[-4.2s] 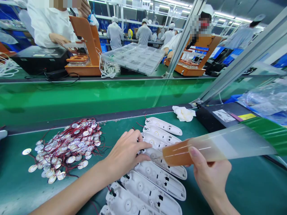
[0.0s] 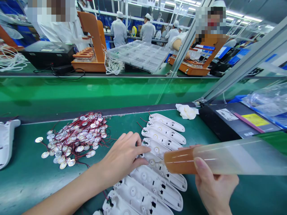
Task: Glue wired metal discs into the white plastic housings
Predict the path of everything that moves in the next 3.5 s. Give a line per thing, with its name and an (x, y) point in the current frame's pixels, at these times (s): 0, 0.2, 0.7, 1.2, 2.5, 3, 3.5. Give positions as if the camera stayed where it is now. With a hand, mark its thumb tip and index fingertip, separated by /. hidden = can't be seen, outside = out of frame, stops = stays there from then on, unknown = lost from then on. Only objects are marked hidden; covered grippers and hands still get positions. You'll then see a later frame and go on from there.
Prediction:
large glue syringe with green cap: (225, 158) (229, 156) (218, 186) (212, 183) (217, 183) (211, 193) (205, 205)
left hand: (146, 161)/(151, 151) (146, 161)/(151, 150) (138, 182)/(144, 163) (138, 182)/(145, 163) (137, 180)/(145, 163) (135, 183)/(142, 162) (128, 198)/(137, 179)
right hand: (191, 155)/(193, 153) (214, 153)/(208, 147) (204, 184)/(198, 165) (188, 179)/(190, 163) (193, 173)/(194, 164) unknown

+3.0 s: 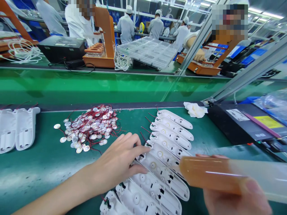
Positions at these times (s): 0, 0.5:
large glue syringe with green cap: (222, 182) (216, 192)
left hand: (144, 171)/(151, 153) (138, 183)/(147, 167)

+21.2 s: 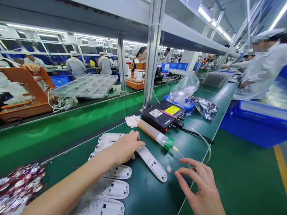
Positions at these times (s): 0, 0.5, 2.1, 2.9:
white plastic housing: (151, 162) (151, 157) (152, 157) (144, 139)
metal disc with red wires: (169, 169) (149, 154) (145, 153) (135, 137)
left hand: (130, 153)/(144, 145) (135, 154)/(141, 147) (137, 154)/(140, 147) (127, 141)/(130, 131)
right hand: (177, 173)/(176, 173) (157, 153)/(157, 156) (167, 145)/(163, 144) (164, 164)/(167, 140)

